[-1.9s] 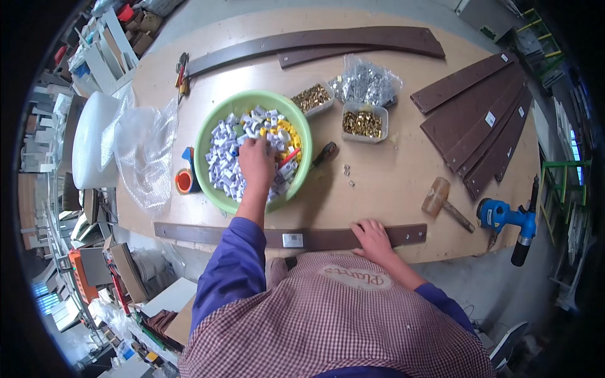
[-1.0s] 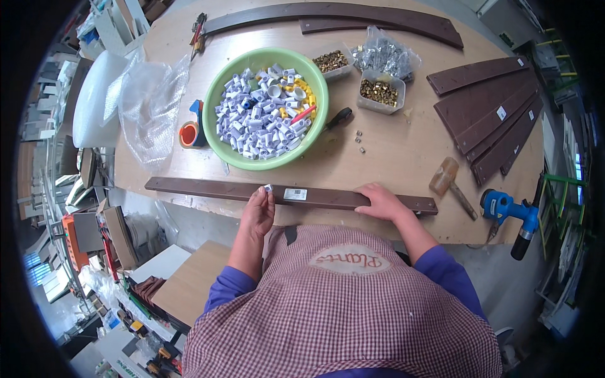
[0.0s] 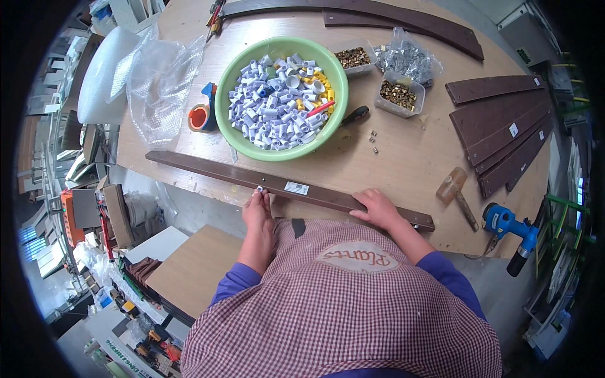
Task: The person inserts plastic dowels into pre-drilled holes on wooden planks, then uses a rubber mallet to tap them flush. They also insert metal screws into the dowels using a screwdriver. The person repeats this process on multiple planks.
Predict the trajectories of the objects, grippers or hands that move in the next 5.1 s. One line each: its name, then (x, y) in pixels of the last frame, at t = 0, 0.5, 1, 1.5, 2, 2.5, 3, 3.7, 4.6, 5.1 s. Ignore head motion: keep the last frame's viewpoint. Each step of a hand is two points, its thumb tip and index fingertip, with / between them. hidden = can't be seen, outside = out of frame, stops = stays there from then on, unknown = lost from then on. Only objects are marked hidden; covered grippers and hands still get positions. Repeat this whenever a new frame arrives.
long brown plank with white label: (267, 182) (267, 181) (271, 185) (271, 185) (271, 185) (272, 183) (266, 182) (259, 178) (246, 187) (296, 198)
yellow plastic dowel: hidden hidden hidden hidden (334, 90) (425, 238) (420, 221) (425, 216) (398, 215) (415, 219)
left hand: (255, 190)/(258, 190) (253, 190)/(252, 195) (251, 152)/(242, 146) (304, 207)/(293, 175) (303, 208)/(295, 178) (323, 211)/(336, 186) (316, 209)/(326, 183) (312, 204)/(326, 180) (352, 204)/(341, 192) (375, 204)/(358, 194)
right hand: (352, 215)/(355, 196) (352, 219)/(355, 194) (355, 208)/(356, 191) (336, 104)/(333, 96) (338, 93)/(343, 86) (426, 240)/(425, 238) (425, 220)/(422, 218) (431, 212)/(429, 210) (398, 213)/(400, 212) (419, 219)/(416, 217)

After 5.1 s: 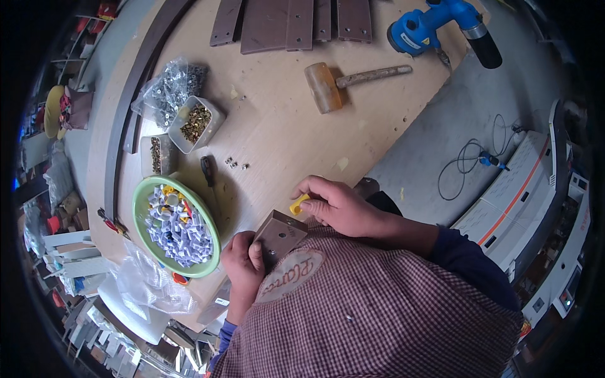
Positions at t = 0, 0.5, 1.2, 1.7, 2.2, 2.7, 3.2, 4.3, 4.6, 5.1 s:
long brown plank with white label: (216, 306) (217, 307) (215, 308) (218, 308) (216, 307) (209, 300) (208, 299) (212, 289) stops
rubber mallet with wooden handle: (345, 81) (345, 81) (345, 81) (345, 81) (345, 81) (345, 103) (354, 104) (350, 97) stops
yellow plastic dowel: (299, 204) (300, 221) (310, 229) (316, 232) (303, 211) (278, 177) (263, 168) (283, 174) stops
left hand: (260, 239)/(253, 237) (262, 242)/(256, 242) (280, 245)/(271, 242) (285, 245)/(279, 244) (265, 232)/(263, 234) (247, 200)/(244, 205) (240, 187)/(238, 194) (238, 197)/(232, 190) (189, 216)/(184, 214) (188, 223)/(183, 219)
right hand: (300, 202)/(301, 199) (299, 224)/(304, 213) (316, 230)/(326, 224) (324, 234)/(331, 229) (299, 192)/(304, 196) (353, 119)/(356, 113) (363, 115)/(350, 135) (327, 143)/(319, 130) (300, 160)/(294, 153) (286, 168)/(283, 163)

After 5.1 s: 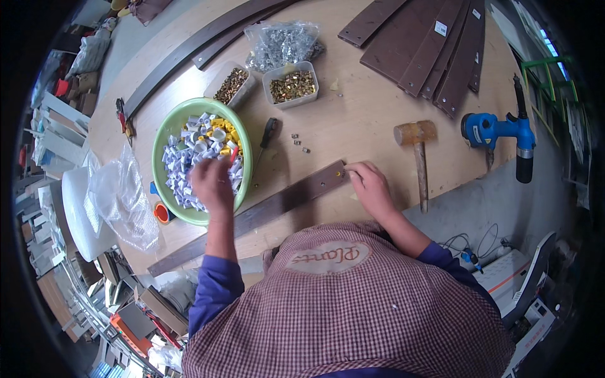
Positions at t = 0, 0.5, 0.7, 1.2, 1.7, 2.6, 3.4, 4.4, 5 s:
long brown plank with white label: (210, 241) (207, 244) (211, 241) (220, 244) (230, 248) (248, 224) (256, 226) (275, 222) (285, 221)
yellow plastic dowel: (338, 174) (338, 173) (346, 161) (359, 155) (372, 150) (382, 104) (383, 108) hidden hidden
yellow plastic dowel: hidden (346, 192) (340, 186) (354, 178) (358, 165) (374, 117) (373, 121) (382, 95) hidden
yellow plastic dowel: hidden hidden hidden hidden hidden hidden (267, 149) (283, 233) (288, 239)
left hand: (225, 164)/(224, 158) (301, 206)/(295, 176) (307, 199)/(306, 174) (316, 195)/(325, 170) (332, 198)/(337, 170) (325, 173)/(314, 142) (254, 151)/(252, 149) (276, 226)/(274, 208) (281, 214)/(282, 213)
right hand: (350, 172)/(348, 166) (345, 191)/(340, 190) (338, 190)/(335, 189) (347, 176)/(348, 180) (360, 168)/(354, 158) (380, 117)/(372, 116) (316, 184)/(312, 178) (289, 232)/(287, 232) (292, 238)/(293, 238)

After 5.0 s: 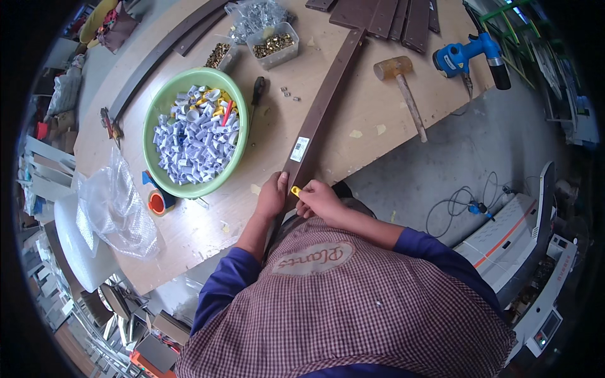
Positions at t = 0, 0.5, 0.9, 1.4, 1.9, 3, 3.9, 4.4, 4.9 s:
long brown plank with white label: (289, 180) (293, 175) (294, 173) (282, 176) (282, 176) (273, 180) (278, 181) (276, 184) (267, 190)
yellow plastic dowel: (296, 191) hidden hidden hidden (283, 178) (278, 179) hidden hidden hidden
yellow plastic dowel: hidden hidden hidden hidden hidden (244, 285) (242, 285) (246, 282) (228, 285)
left hand: (283, 172)/(284, 176) (289, 173)/(282, 174) (289, 175)/(283, 167) (203, 108)/(202, 106) (201, 98)/(202, 98) (239, 290)/(238, 285) (239, 287)/(237, 283) (240, 287)/(242, 285) (227, 290)/(231, 288)
right hand: (300, 192)/(301, 194) (297, 187)/(302, 189) (297, 185)/(293, 184) (306, 182)/(309, 186) (304, 174)/(304, 171) (287, 174)/(276, 164) (290, 195)/(259, 186) (275, 211)/(253, 207) (268, 219)/(249, 212)

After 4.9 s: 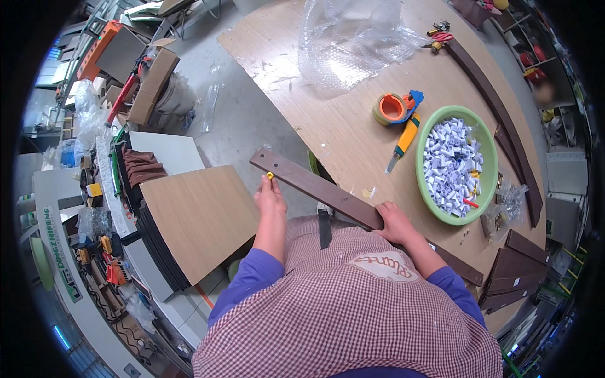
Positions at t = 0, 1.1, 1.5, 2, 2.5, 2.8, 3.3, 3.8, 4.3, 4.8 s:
long brown plank with white label: (411, 237) (414, 232) (413, 231) (412, 227) (418, 232) (424, 237) (423, 237) (420, 239) (419, 240) (426, 234)
yellow plastic dowel: (269, 176) (269, 149) (268, 145) (278, 146) (288, 147) (293, 148) (317, 141) hidden hidden hidden
left hand: (262, 175)/(265, 178) (260, 148)/(257, 150) (261, 145)/(262, 146) (260, 139)/(256, 146) (293, 144)/(290, 147) (291, 148)/(290, 142) (310, 143)/(308, 137) (307, 144)/(301, 141) (304, 146)/(305, 141) (297, 139)/(300, 132)
right hand: (375, 232)/(378, 211) (380, 226)/(383, 198) (381, 227)/(382, 195) (378, 221)/(379, 185) (389, 214)/(387, 202) (400, 219)/(400, 205) (395, 218)/(396, 205) (393, 217)/(394, 206) (391, 218)/(393, 207) (449, 189)/(451, 182)

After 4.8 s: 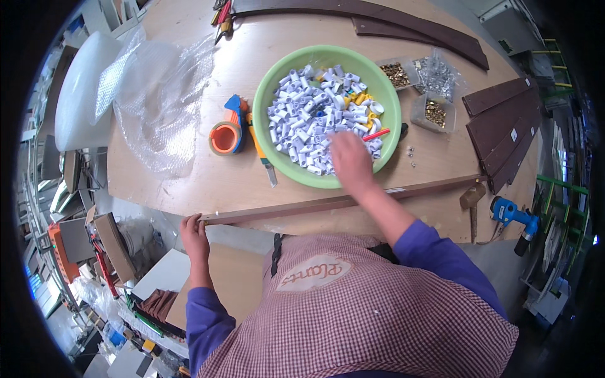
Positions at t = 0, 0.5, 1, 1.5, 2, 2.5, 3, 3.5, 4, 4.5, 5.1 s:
long brown plank with white label: (359, 199) (364, 198) (362, 200) (363, 201) (363, 204) (366, 204) (363, 204) (368, 203) (371, 202) stops
yellow plastic dowel: hidden (205, 223) (205, 224) (225, 222) (235, 227) (237, 227) (238, 227) (236, 228) (234, 230) stops
yellow plastic dowel: hidden (357, 99) (227, 227) (208, 224) (219, 224) (219, 225) (219, 224) (217, 227) (214, 228) (211, 232) (208, 233)
left hand: (201, 222)/(199, 216) (240, 224)/(237, 214) (225, 230)/(226, 220) (201, 224)/(205, 222) (212, 223)/(215, 221) (217, 225)/(216, 222) (219, 225)/(217, 223) (208, 227)/(212, 224) (207, 229)/(213, 224) (202, 230)/(210, 224) (203, 227)/(223, 222)
right hand: (337, 149)/(332, 140) (352, 109)/(354, 101) (260, 221)/(248, 203) (284, 220)/(262, 210) (287, 229)/(273, 205) (288, 229)/(275, 205) (288, 229)/(276, 205) (287, 230)/(272, 206) (282, 231)/(271, 206) stops

